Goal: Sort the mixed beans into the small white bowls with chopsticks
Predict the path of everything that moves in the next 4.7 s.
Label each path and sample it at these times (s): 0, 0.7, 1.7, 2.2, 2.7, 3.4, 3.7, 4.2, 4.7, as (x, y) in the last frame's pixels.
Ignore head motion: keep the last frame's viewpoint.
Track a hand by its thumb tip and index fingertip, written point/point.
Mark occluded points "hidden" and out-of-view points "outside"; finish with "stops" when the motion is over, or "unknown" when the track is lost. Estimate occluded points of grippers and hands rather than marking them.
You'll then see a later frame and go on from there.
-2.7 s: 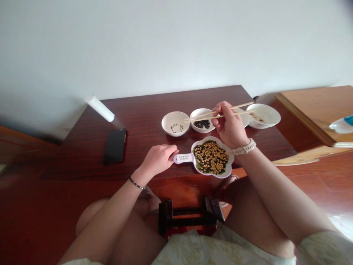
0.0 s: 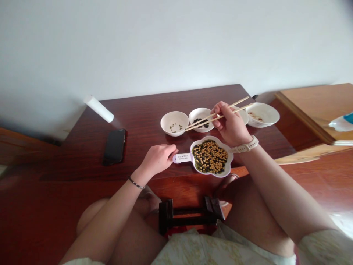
pair of wooden chopsticks: (218, 115) (228, 115) (233, 127) (228, 134) (222, 140) (221, 140) (221, 140) (221, 123) (218, 137)
left hand: (176, 152)/(172, 157) (167, 128)/(164, 124) (169, 133)/(167, 123) (169, 133)/(169, 126) (166, 137)/(164, 139) (183, 155)/(178, 160) stops
right hand: (220, 102)/(219, 113) (231, 102)/(228, 113) (231, 116)/(230, 128) (221, 124)/(221, 137) (215, 133)/(216, 145) (214, 134)/(215, 146) (216, 133)/(217, 145) (222, 109)/(221, 121) (211, 128)/(213, 140)

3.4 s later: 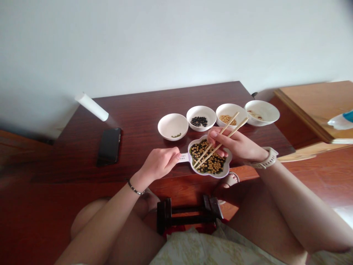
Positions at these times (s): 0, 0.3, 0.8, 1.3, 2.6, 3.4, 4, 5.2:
pair of wooden chopsticks: (220, 141) (220, 140) (220, 122) (216, 137) (221, 116) (223, 138) (223, 136) (249, 116)
right hand: (213, 134)/(214, 146) (214, 133)/(215, 145) (221, 107)/(220, 120) (209, 127)/(211, 140) (223, 102)/(219, 115) (216, 130)/(214, 142) (217, 126)/(217, 139) (251, 102)/(245, 114)

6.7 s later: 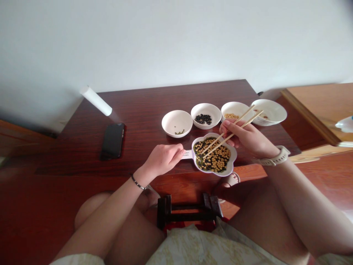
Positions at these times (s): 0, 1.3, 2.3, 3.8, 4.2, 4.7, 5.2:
pair of wooden chopsticks: (231, 131) (233, 113) (232, 130) (252, 133) (251, 140) (256, 144) (255, 144)
right hand: (224, 122)/(224, 135) (237, 98)/(232, 112) (226, 120)/(226, 133) (244, 122)/(245, 136) (244, 129)/(244, 144) (246, 134)/(249, 148) (243, 135)/(247, 149)

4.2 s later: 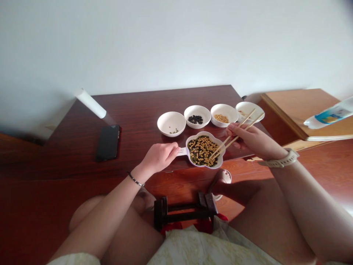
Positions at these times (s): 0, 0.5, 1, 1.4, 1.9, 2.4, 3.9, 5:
pair of wooden chopsticks: (235, 135) (239, 137) (238, 138) (244, 133) (270, 118) (262, 111) (223, 130) (269, 110)
right hand: (229, 126)/(230, 139) (231, 130)/(234, 141) (228, 131)/(233, 142) (239, 123)/(238, 135) (270, 104)/(267, 115) (263, 97)/(263, 108) (219, 120)/(219, 131) (273, 97)/(269, 107)

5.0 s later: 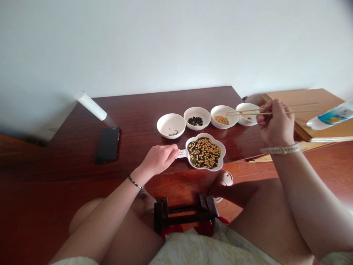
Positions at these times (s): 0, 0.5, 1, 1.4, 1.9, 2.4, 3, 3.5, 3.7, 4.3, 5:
pair of wooden chopsticks: (270, 111) (251, 121) (226, 132) (227, 130) (236, 120) (260, 111) (229, 126) (230, 126) (231, 125) (214, 123) (216, 124)
right hand: (274, 98)/(270, 108) (248, 110)/(247, 120) (221, 123)/(220, 135) (223, 120)/(224, 131) (234, 109)/(236, 120) (262, 101)/(260, 110) (224, 118)/(224, 129) (226, 116)/(226, 127) (227, 115)/(228, 126) (211, 112)/(212, 122) (212, 113)/(214, 125)

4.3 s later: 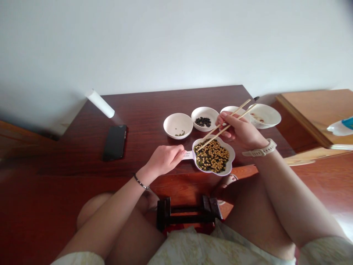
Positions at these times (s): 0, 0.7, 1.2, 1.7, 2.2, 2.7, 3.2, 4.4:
pair of wooden chopsticks: (225, 126) (228, 127) (226, 126) (222, 129) (223, 129) (239, 121) hidden (240, 129)
right hand: (222, 113)/(223, 125) (223, 115)/(225, 128) (222, 116)/(222, 129) (217, 120)/(217, 131) (217, 120)/(217, 133) (238, 109)/(239, 120) unknown

